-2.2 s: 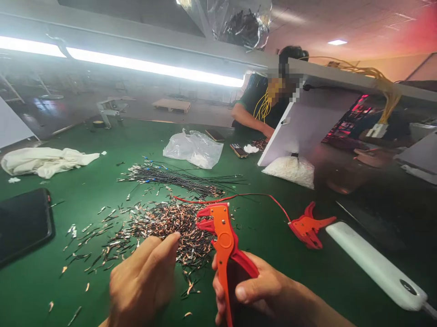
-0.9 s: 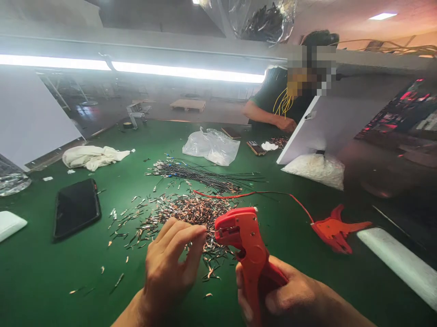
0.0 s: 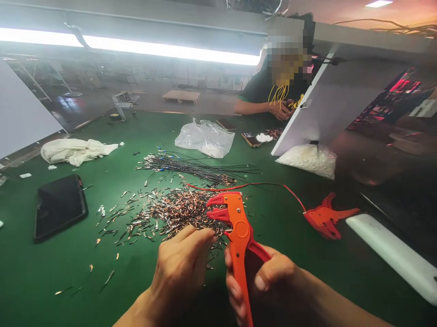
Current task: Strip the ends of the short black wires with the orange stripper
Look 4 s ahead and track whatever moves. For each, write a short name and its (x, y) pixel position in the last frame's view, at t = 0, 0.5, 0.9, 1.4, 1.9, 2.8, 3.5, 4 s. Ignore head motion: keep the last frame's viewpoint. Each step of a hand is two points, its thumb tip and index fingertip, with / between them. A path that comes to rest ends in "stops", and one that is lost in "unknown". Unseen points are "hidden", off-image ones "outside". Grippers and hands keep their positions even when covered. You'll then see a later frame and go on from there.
orange wire stripper: (241, 230) (241, 237) (240, 234) (241, 236) (238, 234) (241, 233) (262, 230) (250, 245)
short black wire: (218, 235) (223, 241) hidden hidden hidden (206, 220) (203, 219) (199, 218)
left hand: (207, 238)/(214, 239) (215, 244)/(226, 252) (215, 244)/(223, 256) (215, 246)/(228, 254) (216, 242)/(224, 237) (197, 226)/(204, 223) (200, 228)/(207, 223) (186, 226)/(195, 224)
right hand: (265, 292)/(228, 265) (260, 271)/(236, 284) (254, 257)/(243, 281) (253, 260)/(244, 287) (247, 246)/(246, 281) (246, 265)/(232, 269) (261, 272)/(237, 253) (270, 303)/(236, 288)

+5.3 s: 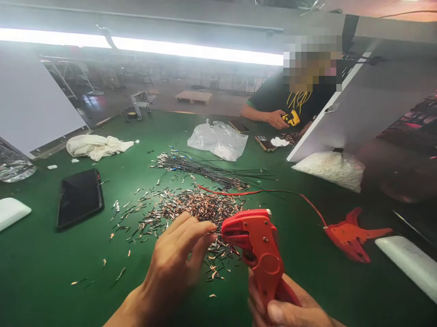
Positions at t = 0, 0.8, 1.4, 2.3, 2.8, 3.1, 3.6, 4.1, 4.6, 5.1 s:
orange wire stripper: (267, 260) (264, 262) (264, 262) (263, 261) (263, 263) (267, 268) (269, 271) (273, 263) (265, 261) (293, 229)
short black wire: (218, 233) (223, 234) (221, 235) (216, 236) (219, 240) (220, 242) (221, 233) (220, 235) (223, 233) hidden
left hand: (207, 233)/(214, 233) (208, 232)/(220, 239) (211, 242)/(220, 247) (209, 245)/(213, 243) (216, 251)/(219, 247) (214, 257)/(218, 249) (208, 252)/(220, 235) (205, 240)/(217, 242) (200, 241)/(220, 237) (219, 251)/(230, 250)
right hand: (279, 317)/(271, 314) (277, 321)/(259, 323) outside/(254, 322) outside/(260, 323) outside/(246, 318) outside/(257, 319) (274, 323)/(249, 314) (274, 303)/(273, 324) (272, 306)/(261, 324) (273, 261)/(263, 241)

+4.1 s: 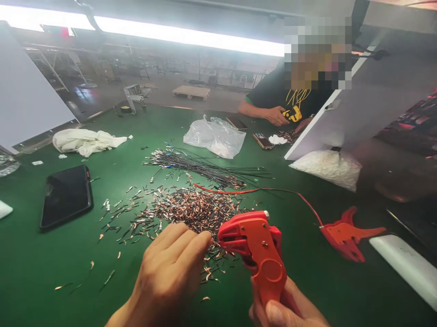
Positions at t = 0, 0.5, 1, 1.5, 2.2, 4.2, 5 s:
orange wire stripper: (269, 266) (262, 264) (291, 232) (269, 255) (264, 268) (275, 266) (264, 234)
left hand: (199, 243)/(211, 246) (193, 244)/(214, 240) (213, 255)/(225, 253) (196, 239)/(209, 237) (185, 237)/(209, 240) (200, 239)/(207, 236) (209, 251)/(223, 258)
right hand: (270, 310)/outside (268, 314)/outside (269, 265)/(259, 243) (283, 326)/(243, 281) outside/(242, 313) outside/(260, 309) (253, 248)/(250, 225)

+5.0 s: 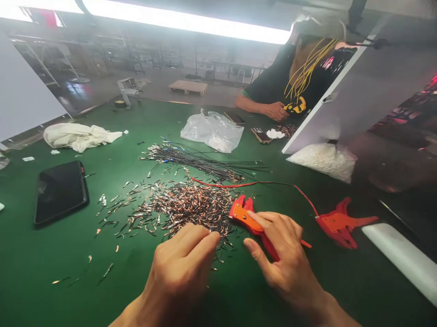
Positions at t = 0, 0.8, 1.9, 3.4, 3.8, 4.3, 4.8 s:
orange wire stripper: (261, 224) (256, 224) (256, 224) (258, 224) (272, 197) (271, 233) (264, 239)
left hand: (207, 241)/(221, 248) (219, 279)/(235, 292) (213, 264)/(222, 261) (213, 211)/(220, 211) (197, 203)/(203, 200) (197, 209)/(210, 208) (204, 212)/(215, 211)
right hand: (250, 237)/(248, 216) (246, 256)/(239, 263) (246, 245)/(237, 232) (273, 248)/(269, 230) (283, 230)/(259, 217) (284, 295)/(250, 264) (279, 305)/(243, 267)

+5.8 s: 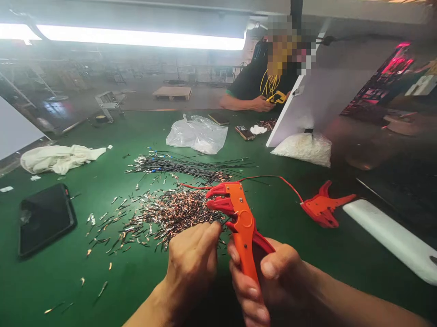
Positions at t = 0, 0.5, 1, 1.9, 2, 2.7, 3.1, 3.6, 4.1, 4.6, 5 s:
orange wire stripper: (244, 221) (246, 223) (244, 217) (249, 231) (249, 235) (245, 238) (242, 241) (244, 239) (248, 231) (245, 233) (247, 238)
short black wire: (224, 224) (225, 229) (218, 223) (206, 212) (201, 214) (201, 215) (202, 219) (199, 224) (203, 217) (203, 216) (202, 221)
left hand: (209, 231)/(222, 241) (212, 233)/(223, 249) (217, 235)/(225, 243) (193, 215)/(202, 216) (189, 215)/(198, 226) (195, 213)/(191, 236) (200, 215)/(193, 236) (198, 217)/(194, 241) (199, 211)/(198, 230) (196, 215)/(199, 225) (195, 217)/(199, 230)
right hand: (267, 270)/(237, 263) (260, 267)/(249, 278) (252, 230)/(250, 266) (252, 277)/(239, 276) (253, 284)/(241, 282) (251, 287)/(241, 283) (248, 294)/(243, 290) (250, 292)/(249, 283) (245, 264)/(240, 278) (248, 273)/(244, 286) (247, 276)/(247, 287)

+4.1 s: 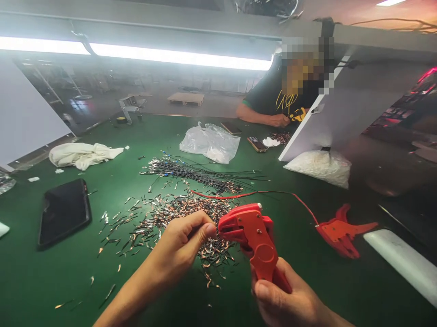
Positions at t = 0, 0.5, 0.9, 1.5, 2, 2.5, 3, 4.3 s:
orange wire stripper: (263, 252) (259, 253) (262, 258) (257, 260) (257, 255) (261, 261) (269, 264) (262, 254)
left hand: (215, 224)/(211, 243) (211, 227)/(213, 239) (210, 229)/(214, 244) (211, 230)/(215, 244) (212, 229)/(214, 242) (210, 229)/(210, 248) (210, 233)/(211, 250) (212, 229)/(216, 249)
right hand: (260, 288)/(251, 301) (263, 298)/(255, 312) (261, 301)/(257, 312) (260, 304)/outside (260, 299)/(260, 325) (268, 318)/(263, 317) (266, 307)/(268, 311) (272, 301)/(251, 313)

